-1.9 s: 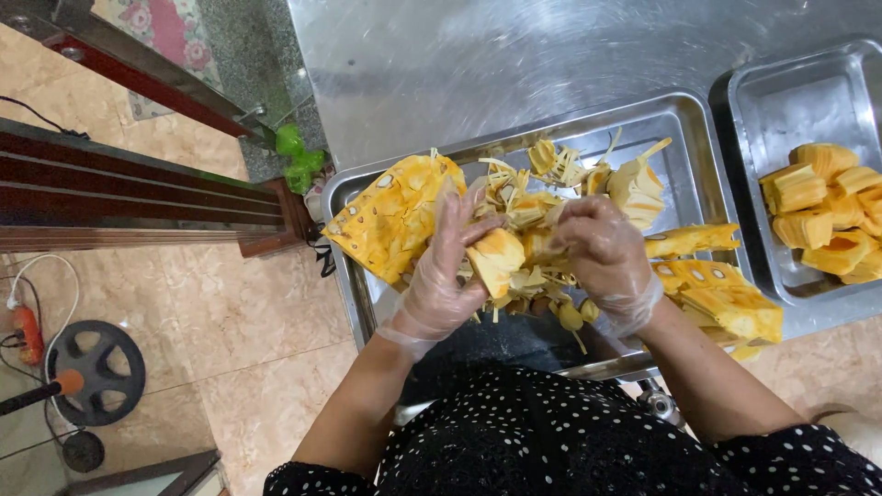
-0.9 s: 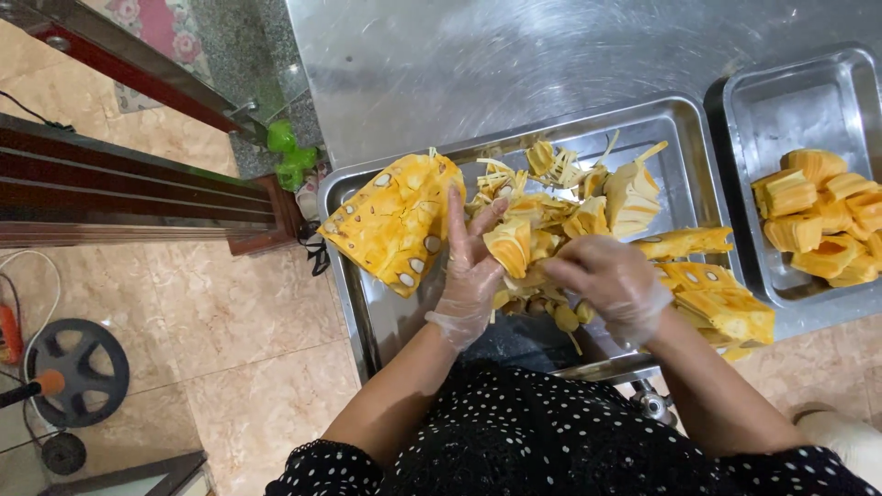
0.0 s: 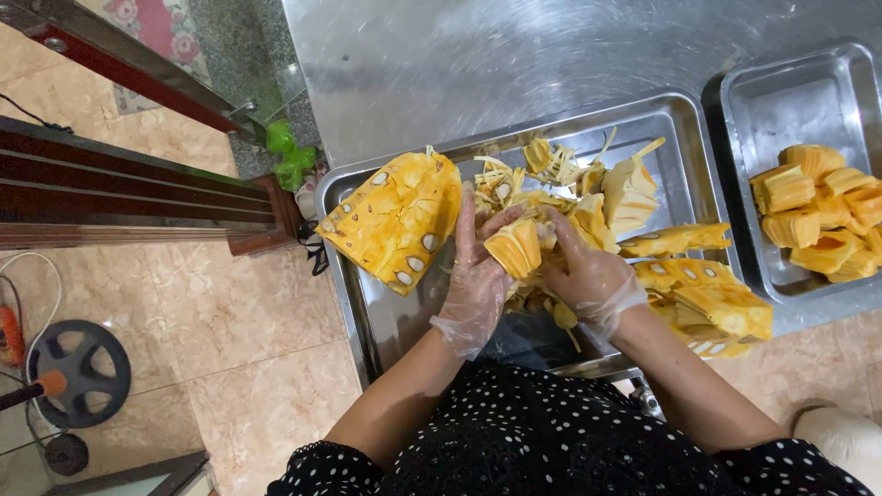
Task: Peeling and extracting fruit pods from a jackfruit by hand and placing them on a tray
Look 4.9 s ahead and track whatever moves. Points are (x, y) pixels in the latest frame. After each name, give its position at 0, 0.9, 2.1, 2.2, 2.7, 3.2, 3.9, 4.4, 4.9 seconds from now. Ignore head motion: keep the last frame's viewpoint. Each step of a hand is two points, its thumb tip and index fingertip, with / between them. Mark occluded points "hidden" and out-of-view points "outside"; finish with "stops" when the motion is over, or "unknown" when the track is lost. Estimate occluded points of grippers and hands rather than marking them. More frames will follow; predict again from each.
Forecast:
large yellow jackfruit pod: (514, 248) (516, 238) (501, 246) (507, 241) (577, 231) outside (765, 143) (773, 145) (773, 145)
small fibrous jackfruit pod: hidden hidden hidden hidden hidden (533, 241) (533, 241) (533, 241) (524, 210)
left hand: (512, 253)/(468, 192) (515, 250)/(469, 193) (482, 207)/(500, 190) (492, 222)/(496, 192) (521, 257)/(497, 186) (488, 265)/(503, 261) (476, 273)/(468, 232) (476, 280)/(475, 252) (464, 273)/(459, 232)
right hand: (548, 271)/(551, 212) (535, 276)/(549, 210) (567, 244)/(596, 175) (576, 233)/(609, 166) (585, 264)/(571, 201) outside (755, 155)/(782, 121) (577, 211)/(576, 190) (534, 227)/(525, 195)

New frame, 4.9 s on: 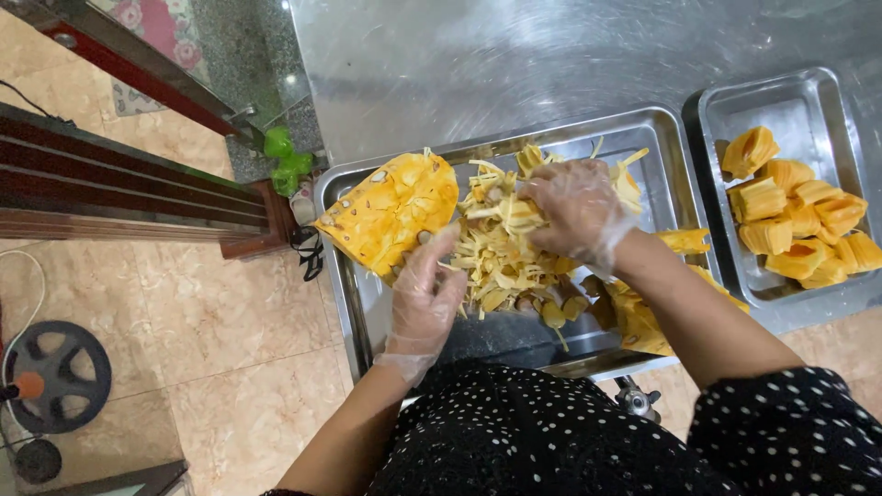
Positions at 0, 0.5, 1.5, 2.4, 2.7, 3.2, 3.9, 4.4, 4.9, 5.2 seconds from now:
small fibrous jackfruit pod: (521, 215) (504, 245) (490, 241) (497, 248) (497, 244) (495, 240) (495, 237) (497, 236) (496, 230) (496, 227)
left hand: (463, 271)/(459, 231) (509, 262)/(497, 222) (490, 251)/(482, 221) (502, 256)/(487, 224) (505, 257)/(488, 223) (499, 252)/(483, 216) (493, 251)/(482, 212) (489, 247)/(477, 211) (506, 248)/(492, 213) (498, 240)/(481, 214)
right hand: (531, 232)/(522, 201) (537, 226)/(485, 202) (504, 259)/(511, 227) (527, 244)/(518, 227) (522, 247)/(518, 236) (523, 245)/(522, 234) (534, 230)/(532, 225) (535, 233)/(520, 218) (516, 234)/(509, 202) (513, 238)/(500, 200)

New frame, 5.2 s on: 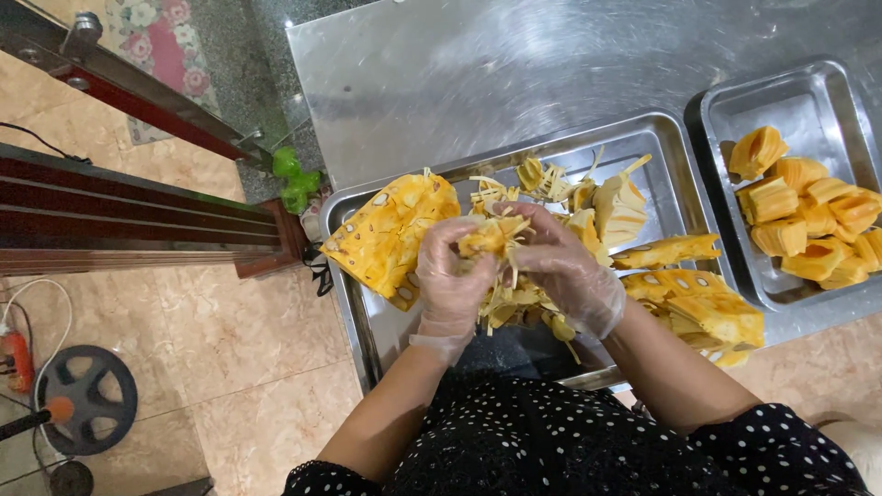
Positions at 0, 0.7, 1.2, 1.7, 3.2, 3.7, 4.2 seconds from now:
left hand: (492, 251)/(474, 226) (490, 256)/(470, 227) (482, 240)/(472, 211) (502, 260)/(478, 221) (511, 270)/(455, 199) (509, 270)/(454, 202) (508, 267)/(462, 211)
right hand: (505, 249)/(492, 211) (503, 263)/(496, 222) (517, 259)/(514, 226) (519, 273)/(516, 239) (517, 244)/(511, 223) (520, 251)/(513, 223) (519, 247)/(512, 213)

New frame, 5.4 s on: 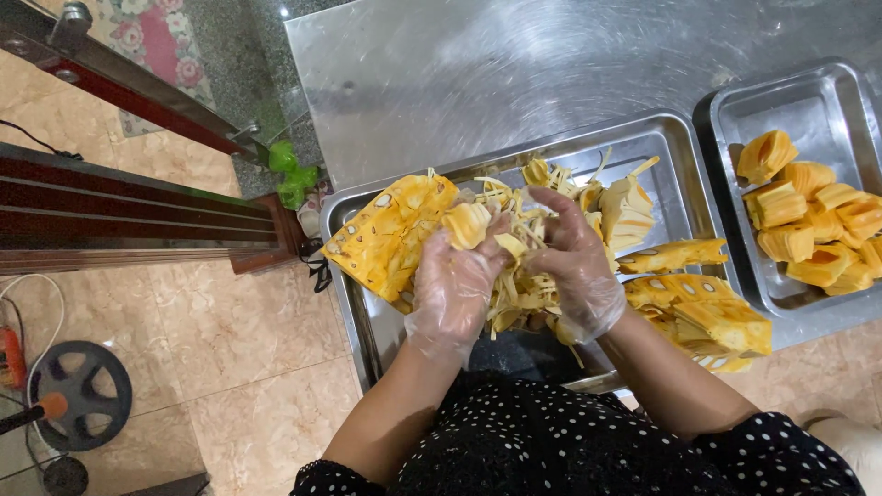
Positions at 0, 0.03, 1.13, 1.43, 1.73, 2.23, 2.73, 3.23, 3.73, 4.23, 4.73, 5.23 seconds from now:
small fibrous jackfruit pod: (466, 225) (466, 224) (494, 242) (494, 245) (492, 246) (502, 249) (502, 251) (493, 251) (488, 254) (493, 258) (491, 258) (479, 258)
left hand: (453, 222)/(472, 200) (453, 222)/(473, 201) (486, 250)/(484, 216) (490, 250)/(487, 219) (480, 248)/(492, 213) (488, 258)/(497, 219) (489, 259)/(494, 226) (507, 275)/(496, 222) (498, 264)/(485, 226) (504, 266)/(496, 230) (490, 275)/(497, 230) (460, 273)/(492, 216)
right hand: (519, 264)/(528, 193) (523, 262)/(530, 200) (518, 240)/(521, 240) (524, 237)/(525, 246) (530, 237)/(529, 237) (525, 258)/(517, 244) (518, 255)/(517, 250) (523, 253)/(519, 252) (511, 259)/(508, 252) (514, 256)/(514, 260) (518, 253)/(518, 240) (524, 255)/(529, 210)

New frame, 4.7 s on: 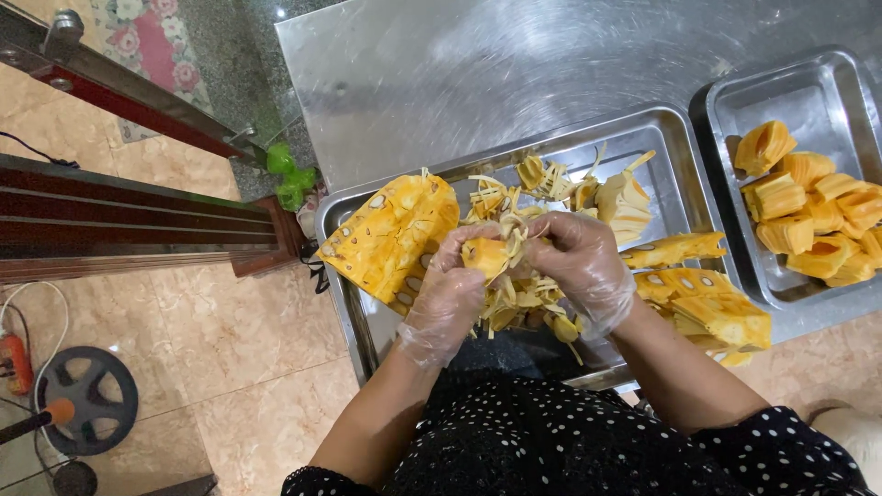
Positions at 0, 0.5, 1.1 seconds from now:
small fibrous jackfruit pod: (485, 256) (473, 257) (458, 243)
left hand: (485, 274)/(492, 228) (454, 272)/(485, 215) (436, 240)/(457, 208)
right hand: (512, 251)/(513, 238) (519, 253)/(524, 207) (525, 258)/(518, 236)

